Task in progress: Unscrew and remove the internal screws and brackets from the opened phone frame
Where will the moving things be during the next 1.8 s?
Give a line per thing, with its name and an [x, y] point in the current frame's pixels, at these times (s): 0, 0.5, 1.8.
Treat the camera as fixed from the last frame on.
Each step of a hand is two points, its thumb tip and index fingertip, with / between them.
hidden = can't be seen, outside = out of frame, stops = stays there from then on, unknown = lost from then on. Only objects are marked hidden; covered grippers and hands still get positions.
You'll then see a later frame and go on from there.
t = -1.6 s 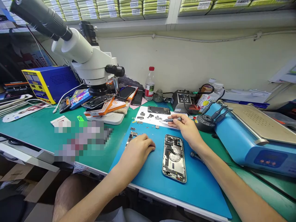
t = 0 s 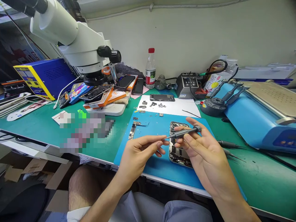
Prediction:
gray precision screwdriver: [185, 132] [183, 133] [204, 137]
left hand: [164, 141]/[167, 137] [164, 141]/[168, 137] [176, 167]/[178, 161]
right hand: [184, 131]/[186, 119] [184, 132]/[185, 119] [196, 139]/[217, 120]

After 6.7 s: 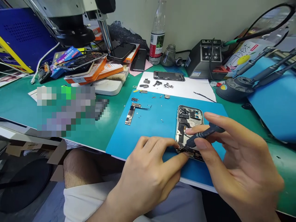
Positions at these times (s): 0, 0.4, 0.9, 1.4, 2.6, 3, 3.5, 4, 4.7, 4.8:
gray precision screwdriver: [202, 134] [204, 118] [219, 116] [206, 139] [206, 140] [206, 140] [227, 137] [232, 144] [225, 142] [225, 142]
right hand: [191, 143]/[212, 116] [204, 118]/[210, 99] [221, 113]/[231, 96] [208, 135]/[209, 112] [208, 138]/[211, 114] [208, 137]/[210, 115] [225, 134]/[238, 110] [207, 145]/[246, 115] [203, 145]/[238, 115] [203, 145]/[239, 114]

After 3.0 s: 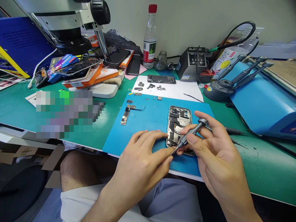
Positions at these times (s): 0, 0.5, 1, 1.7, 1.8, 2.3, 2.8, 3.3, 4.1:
gray precision screwdriver: [190, 134] [206, 131] [207, 135] [203, 134] [203, 134] [201, 134] [196, 138] [193, 137] [196, 135]
right hand: [190, 131]/[194, 113] [204, 128]/[215, 107] [190, 138]/[215, 111] [188, 139]/[211, 111] [188, 139]/[211, 110] [187, 140]/[208, 110] [184, 144]/[203, 120] [195, 141]/[204, 124] [189, 137]/[206, 112]

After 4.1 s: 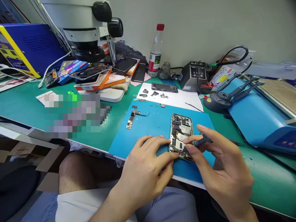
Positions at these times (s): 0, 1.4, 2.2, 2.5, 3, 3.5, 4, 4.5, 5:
gray precision screwdriver: [198, 143] [194, 140] [196, 141] [196, 141] [194, 141] [193, 142] [193, 141] [193, 141] [230, 143]
right hand: [190, 145]/[207, 123] [195, 136]/[197, 120] [199, 137]/[201, 122] [199, 137]/[202, 122] [196, 136]/[198, 121] [195, 136]/[198, 121] [195, 137]/[197, 121] [195, 136]/[197, 121] [209, 144]/[253, 122]

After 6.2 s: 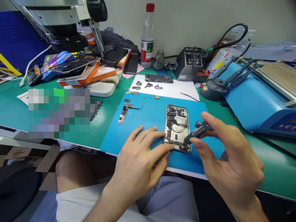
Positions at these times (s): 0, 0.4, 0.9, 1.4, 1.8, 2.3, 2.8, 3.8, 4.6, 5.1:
gray precision screwdriver: [197, 133] [201, 135] [198, 137] [228, 126] [225, 126] [227, 124] [221, 126] [231, 129] [216, 132] [210, 133]
left hand: [166, 151]/[176, 146] [166, 151]/[176, 146] [166, 153]/[176, 147] [150, 117]/[149, 121] [151, 119]/[153, 127] [174, 115]/[168, 129] [194, 132]/[191, 131] [194, 133]/[193, 131] [175, 139]/[175, 139] [175, 138]/[175, 139]
right hand: [194, 139]/[209, 117] [197, 139]/[211, 121] [198, 139]/[208, 120] [219, 120]/[241, 102] [222, 119]/[235, 103] [240, 119]/[249, 102] [229, 123]/[234, 108] [243, 126]/[252, 109] [200, 137]/[227, 111] [200, 136]/[222, 113]

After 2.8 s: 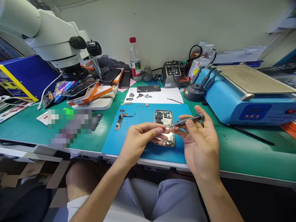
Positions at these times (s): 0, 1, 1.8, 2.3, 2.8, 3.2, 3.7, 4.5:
gray precision screwdriver: [186, 121] [192, 122] [182, 126] [177, 127] [179, 127] [177, 127] [178, 126] [178, 125]
left hand: [166, 128]/[167, 128] [165, 129]/[169, 128] [159, 137]/[161, 137] stops
right hand: [187, 118]/[195, 107] [194, 119]/[204, 106] [175, 132]/[184, 110] [175, 131]/[177, 112] [178, 129]/[180, 111] [177, 128]/[175, 111] [177, 130]/[181, 112] [175, 131]/[181, 108]

